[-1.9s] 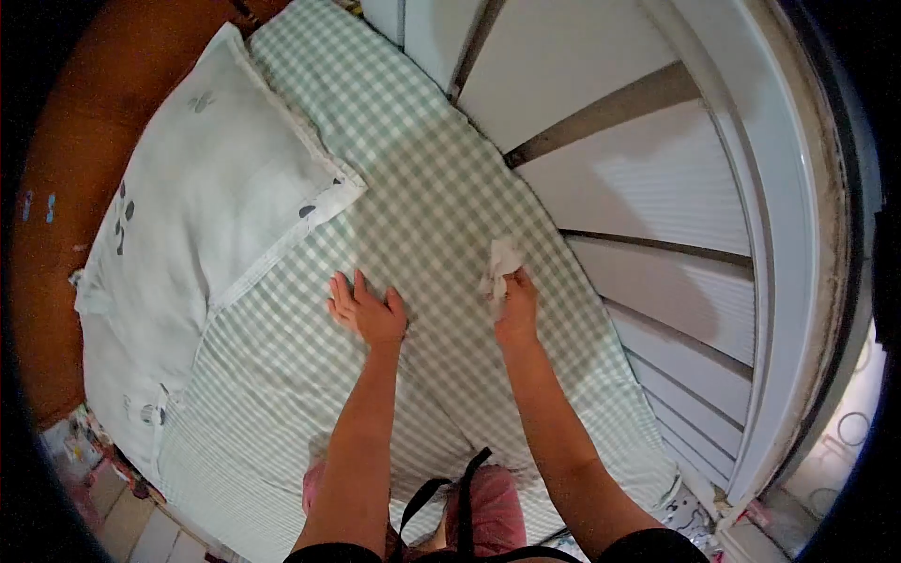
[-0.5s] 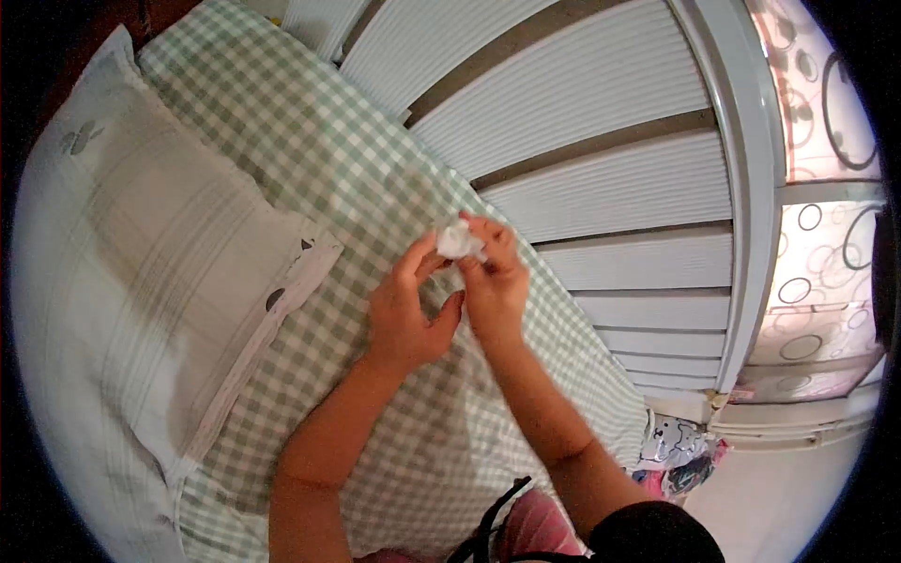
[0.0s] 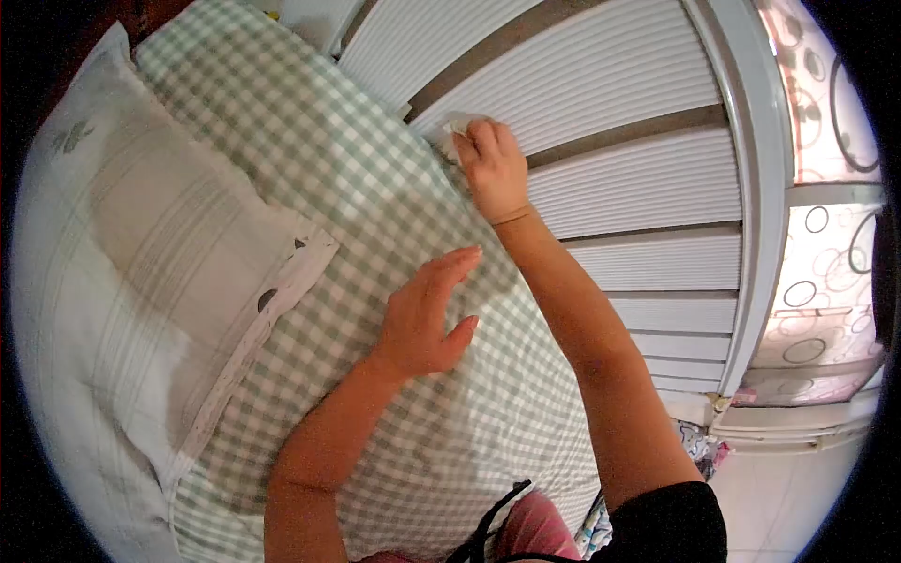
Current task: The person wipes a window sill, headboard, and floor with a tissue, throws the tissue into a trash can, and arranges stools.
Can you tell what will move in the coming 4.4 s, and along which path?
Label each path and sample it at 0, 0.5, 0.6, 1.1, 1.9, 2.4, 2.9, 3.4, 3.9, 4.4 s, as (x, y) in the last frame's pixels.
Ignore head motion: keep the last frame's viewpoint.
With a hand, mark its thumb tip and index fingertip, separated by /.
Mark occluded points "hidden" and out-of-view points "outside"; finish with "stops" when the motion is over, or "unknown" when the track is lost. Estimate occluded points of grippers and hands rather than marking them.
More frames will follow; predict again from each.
crumpled white tissue: (453, 138) (471, 117) (447, 66) (361, 26) (719, 154) (668, 190) (668, 249) (633, 281) (592, 354) (581, 355)
left hand: (472, 318)/(475, 255) (473, 323)/(480, 263) (469, 322)/(486, 266) (464, 317)/(478, 266) (455, 309)/(470, 266) (449, 313)/(466, 278) (450, 319)/(466, 286) (467, 330)/(484, 303) (469, 324)/(479, 301) (455, 329)/(453, 306)
right hand: (455, 148)/(462, 139) (471, 139)/(463, 123) (466, 88)/(461, 72) (370, 39)/(368, 31) (712, 176)/(726, 158) (665, 208)/(671, 194) (662, 264)/(670, 261) (629, 296)/(636, 293) (591, 365)/(597, 356) (571, 369)/(587, 358)

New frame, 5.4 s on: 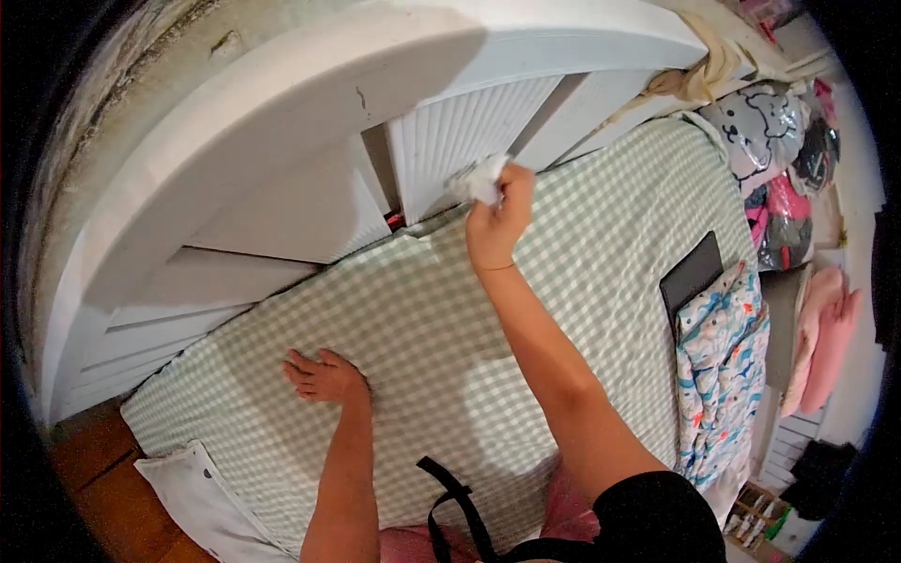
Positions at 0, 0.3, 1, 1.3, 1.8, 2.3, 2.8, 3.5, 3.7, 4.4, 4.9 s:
crumpled white tissue: (481, 180) (487, 169) (412, 156) (582, 159) (574, 136) (643, 135) (643, 212) hidden hidden (596, 336) (595, 331)
right hand: (487, 199)/(491, 177) (496, 186)/(498, 162) (428, 174)/(428, 146) (582, 167)/(590, 150) (578, 152)/(589, 128) (646, 138)/(651, 136) (640, 211)/(646, 208) (568, 269)/(571, 262) (561, 271)/(568, 260) (600, 344)/(605, 333) (596, 342)/(603, 332)

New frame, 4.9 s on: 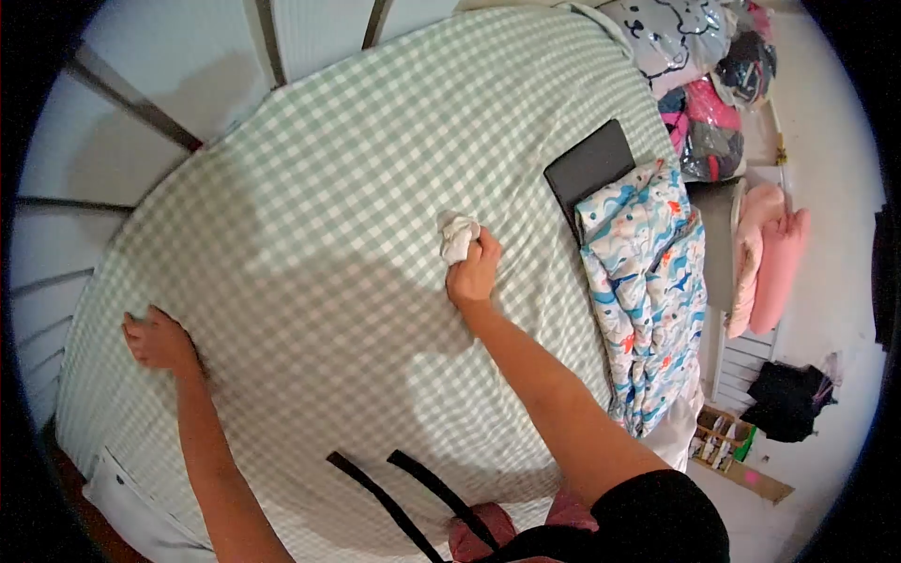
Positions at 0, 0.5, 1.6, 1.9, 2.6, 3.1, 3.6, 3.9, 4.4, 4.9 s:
crumpled white tissue: (458, 236) (455, 235) (446, 233) (444, 244) (551, 424) (550, 422) (557, 419) (555, 421) (577, 458) (574, 542)
left hand: (146, 304)/(125, 313) (399, 485)/(378, 497) (370, 476)/(366, 480) (367, 476)/(364, 480) (360, 474)/(356, 479) (395, 494)/(384, 490) (496, 553)/(482, 557) (497, 550)/(485, 558) (495, 546)/(486, 559) (544, 558)/(534, 562)
right hand: (464, 252)/(468, 236) (460, 255)/(468, 240) (450, 253)/(458, 239) (453, 258)/(457, 247) (549, 430)/(550, 424) (552, 428)/(555, 421) (556, 426)/(561, 416) (557, 426)/(564, 418) (578, 465)/(587, 449) (580, 541)/(576, 540)

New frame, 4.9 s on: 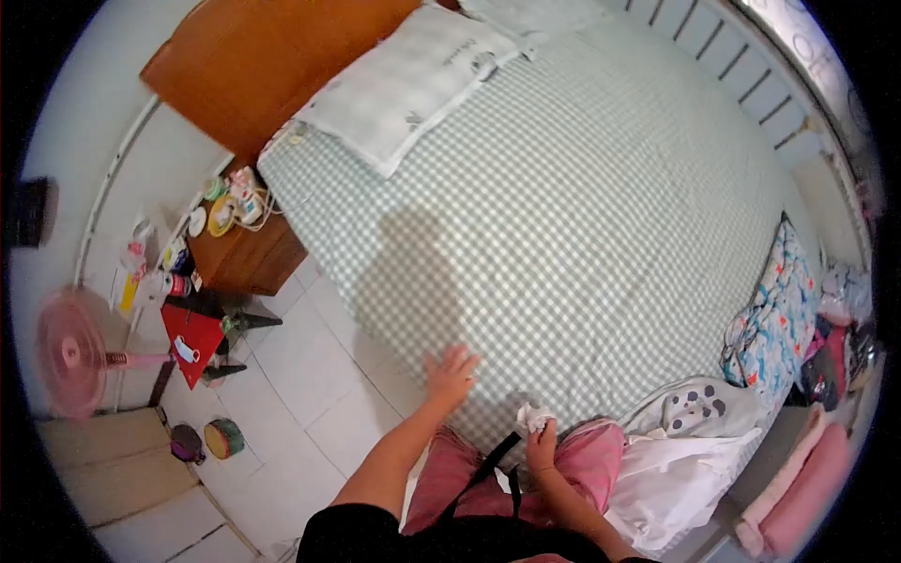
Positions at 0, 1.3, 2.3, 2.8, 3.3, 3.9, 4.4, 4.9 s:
crumpled white tissue: (534, 418) (362, 510) (252, 524) (196, 405) (213, 412) (222, 501) outside outside
left hand: (472, 380)/(475, 356) (362, 513)/(357, 504) (241, 522)/(245, 516) (232, 502)/(240, 500) (219, 478)/(225, 476) (213, 516)/(221, 512) outside outside
right hand: (535, 431)/(539, 420) (370, 519)/(359, 504) (243, 515)/(238, 506) (199, 408)/(198, 407) (213, 412)/(214, 413) (216, 497)/(220, 500) outside outside

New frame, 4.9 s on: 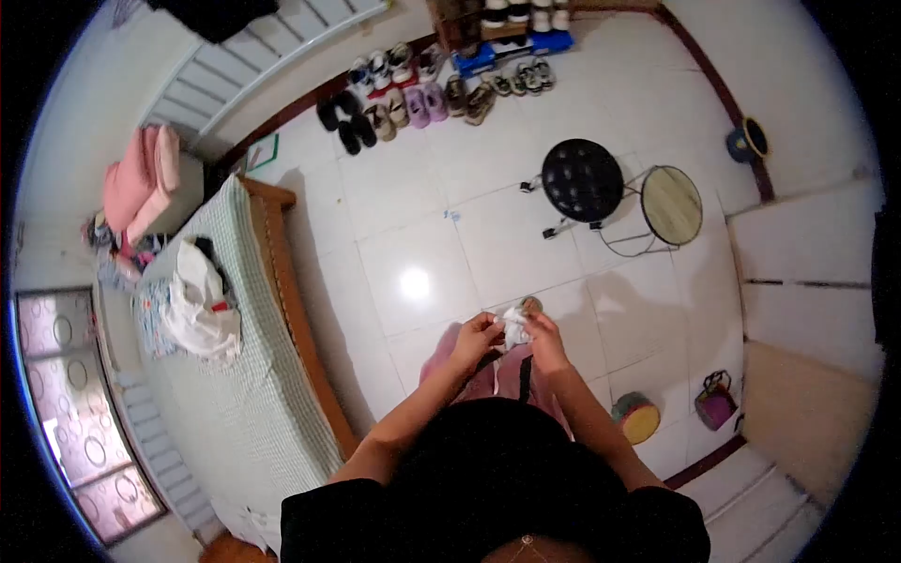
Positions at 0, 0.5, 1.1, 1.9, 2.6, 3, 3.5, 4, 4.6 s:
crumpled white tissue: (514, 325) (416, 288) (301, 250) (259, 152) (254, 142) (263, 148) (269, 158) (280, 148) (279, 119)
left hand: (500, 322)/(501, 323) (418, 288)/(416, 283) (297, 251)/(296, 248) (251, 156)/(252, 157) (241, 173)/(244, 173) (269, 166)/(272, 167) (278, 171)/(279, 171) (274, 161)/(268, 170) (279, 161)/(270, 169)
right hand: (525, 319)/(519, 313) (424, 280)/(426, 281) (305, 243)/(311, 247) (262, 155)/(265, 158) (250, 143)/(258, 142) (261, 148)/(265, 146) (273, 156)/(268, 158) (280, 146)/(279, 149) (282, 119)/(276, 119)

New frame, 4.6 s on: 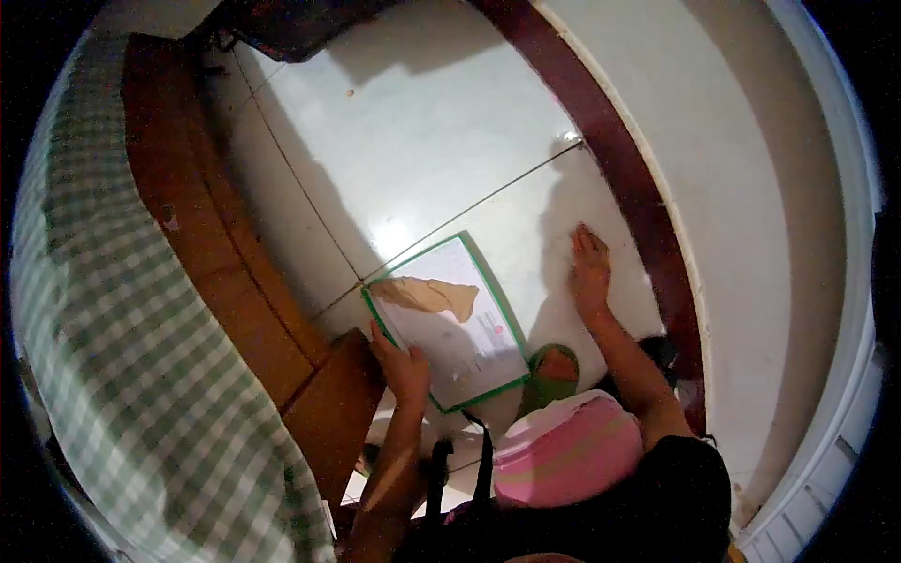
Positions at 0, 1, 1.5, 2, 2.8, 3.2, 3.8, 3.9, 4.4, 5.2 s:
crumpled white tissue: (579, 239) (527, 176) (507, 228) (507, 218) (470, 134) (467, 134) (427, 122) (378, 170) hidden hidden
green-edged white box lid: (446, 321) (447, 307) (445, 307) (445, 307) (445, 307) (445, 307) (445, 307) (461, 301) (481, 310) (481, 310)
small orange crumb: (351, 93) (351, 93) (351, 93) (351, 93) (351, 93) (351, 93) (351, 93) (447, 315) hidden hidden
left hand: (408, 349)/(372, 323) (411, 340)/(378, 315) (449, 332)/(438, 317) (487, 323)/(491, 311) (376, 171)/(373, 155) (376, 138)/(371, 129) (348, 286)/(329, 276) (372, 260)/(354, 246) (395, 225)/(372, 211) (404, 239)/(376, 223)
right hand: (579, 252)/(580, 227) (548, 181)/(541, 164) (534, 236)/(523, 214) (533, 226)/(517, 207) (488, 148)/(477, 131) (495, 148)/(483, 125) (439, 150)/(441, 126) (401, 172)/(396, 152) (394, 58)/(402, 38) (233, 215)/(219, 200)

